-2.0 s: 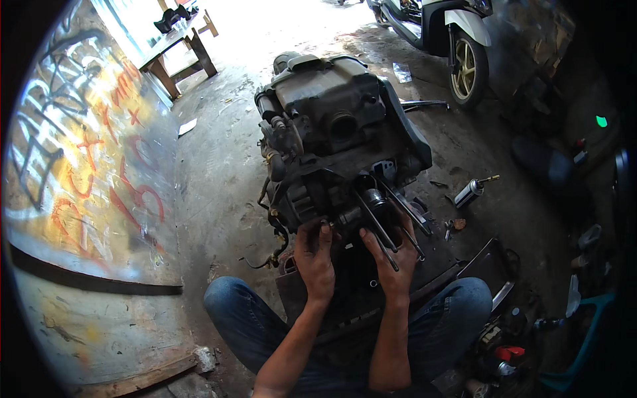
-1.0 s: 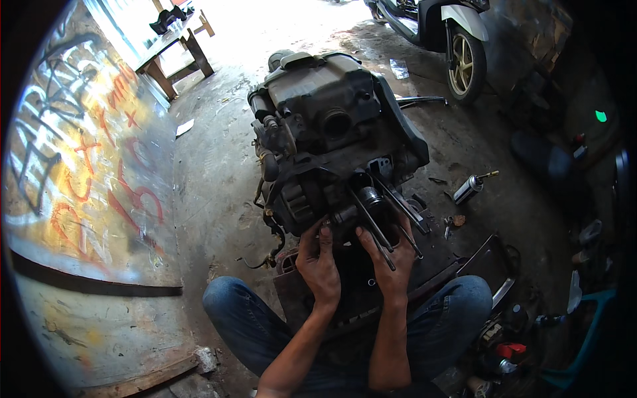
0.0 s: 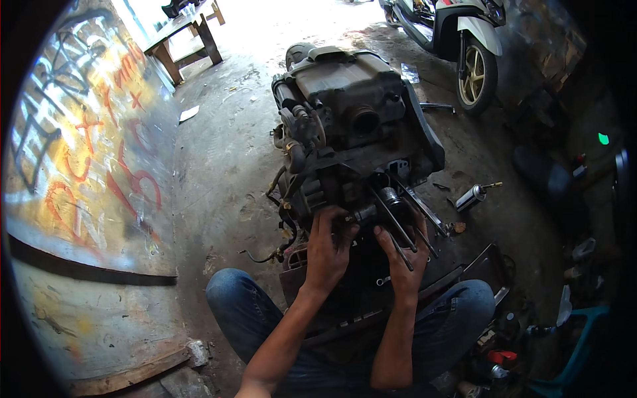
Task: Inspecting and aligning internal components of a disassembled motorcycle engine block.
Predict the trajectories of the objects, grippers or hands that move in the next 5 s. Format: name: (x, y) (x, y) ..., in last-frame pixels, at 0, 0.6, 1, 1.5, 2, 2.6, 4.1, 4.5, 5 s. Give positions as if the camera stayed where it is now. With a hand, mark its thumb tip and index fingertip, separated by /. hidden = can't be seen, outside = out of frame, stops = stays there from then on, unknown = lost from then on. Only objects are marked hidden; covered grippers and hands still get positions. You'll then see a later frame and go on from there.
silver ring spanner: (386, 280) (386, 280) (386, 280) (386, 280) (386, 280) (386, 280) (405, 273) (420, 279) (410, 293)
left hand: (350, 225)/(344, 215) (368, 222)/(360, 204) (378, 224)/(365, 206) (380, 223)/(371, 204) (373, 222)/(364, 203) (376, 224)/(367, 208) (374, 225)/(364, 204) (369, 229)/(357, 196) (336, 238)/(330, 225)
right hand: (381, 231)/(404, 207) (383, 230)/(407, 206) (386, 228)/(409, 205) (383, 228)/(407, 205) (385, 228)/(410, 204) (386, 228)/(402, 208) (416, 285)/(418, 263) (429, 293)/(424, 269) (442, 245)/(441, 227)

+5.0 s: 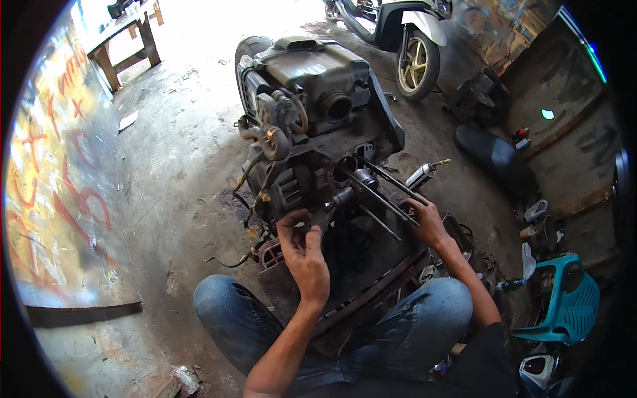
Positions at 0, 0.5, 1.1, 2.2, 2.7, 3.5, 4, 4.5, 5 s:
silver ring spanner: (392, 267) (386, 282) (385, 261) (385, 251) stops
left hand: (313, 227)/(305, 214) (352, 256)/(356, 255) (327, 253)/(337, 255) (320, 209)/(314, 206) (324, 208)/(318, 208) (325, 216)/(319, 209) (325, 212)/(317, 208) (328, 212)/(318, 198) (338, 208)/(326, 195)
right hand: (406, 220)/(402, 204) (370, 269)/(371, 254) (384, 262)/(380, 247) (349, 221)/(371, 184) (339, 211)/(369, 180) (340, 212)/(368, 181) (342, 207)/(368, 181) (342, 210)/(364, 183) (377, 190)/(369, 178)

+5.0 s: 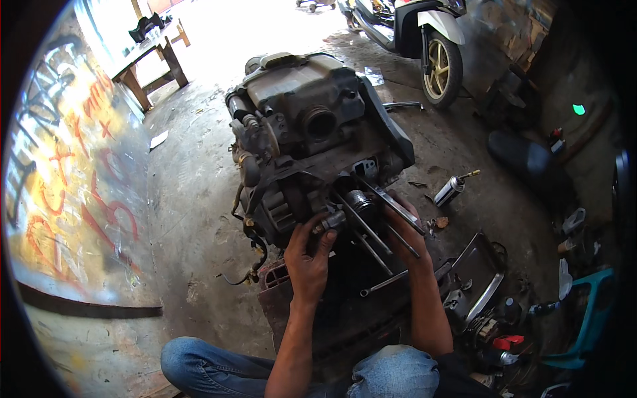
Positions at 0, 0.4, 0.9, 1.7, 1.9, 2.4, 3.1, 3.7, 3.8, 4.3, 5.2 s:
metal socket with bolt: (331, 221) (331, 221) (330, 222) (310, 226) (307, 227) (318, 225) (326, 223) stops
left hand: (336, 232)/(325, 217) (334, 233)/(325, 218) (332, 233)/(323, 218) (303, 238)/(295, 223) (300, 240)/(291, 226) (302, 242)/(296, 232) (330, 289)/(320, 273) (303, 239)/(296, 232) (307, 237)/(299, 232) (308, 233)/(307, 239) (307, 241)/(300, 232)
right hand: (386, 211)/(380, 197) (377, 204)/(370, 194) (371, 205)/(366, 196) (366, 203)/(357, 190) (363, 205)/(354, 193) (369, 203)/(360, 193) stops

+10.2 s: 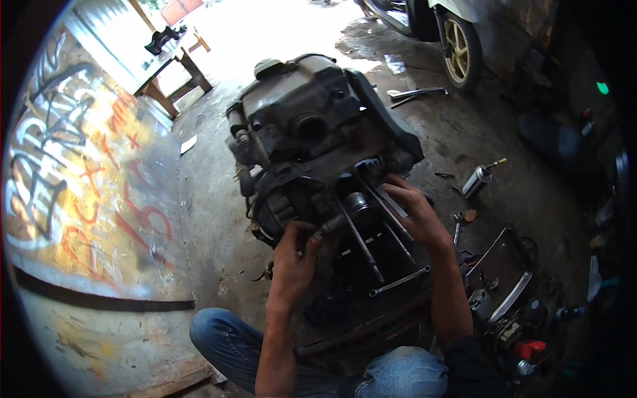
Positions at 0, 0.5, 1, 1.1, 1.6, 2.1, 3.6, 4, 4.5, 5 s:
metal socket with bolt: (331, 225) (339, 222) stops
left hand: (315, 234)/(310, 234) (326, 232)/(319, 233) (326, 229)/(326, 238) (327, 230)/(325, 236) (315, 233)/(321, 234) (312, 220)/(336, 237) (339, 233)/(330, 222) (326, 232)/(326, 231) (318, 226)/(327, 242) (321, 228)/(327, 239)
right hand: (381, 209)/(378, 189) (388, 208)/(389, 184) (384, 202)/(389, 198) (384, 201)/(389, 198) (384, 199)/(389, 195) (384, 199)/(388, 195) (386, 200)/(388, 192) (385, 203)/(388, 185) (387, 206)/(389, 189) (386, 205)/(389, 197)

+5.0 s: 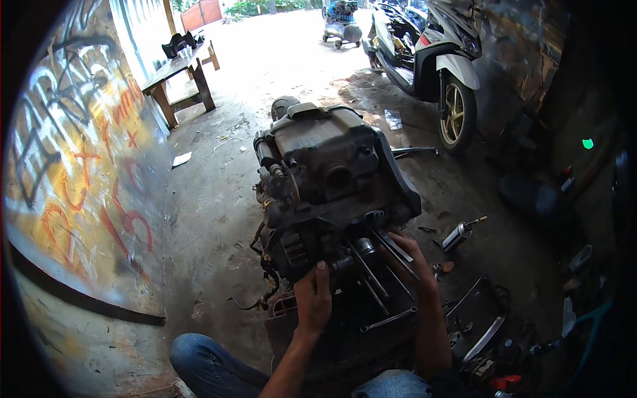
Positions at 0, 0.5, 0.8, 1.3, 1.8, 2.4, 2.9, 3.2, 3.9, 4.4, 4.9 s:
left hand: (322, 267)/(324, 278) (331, 269)/(336, 266) (327, 265)/(345, 269) (332, 263)/(342, 265) (331, 264)/(336, 261) (331, 266)/(333, 259) (316, 278)/(318, 265) stops

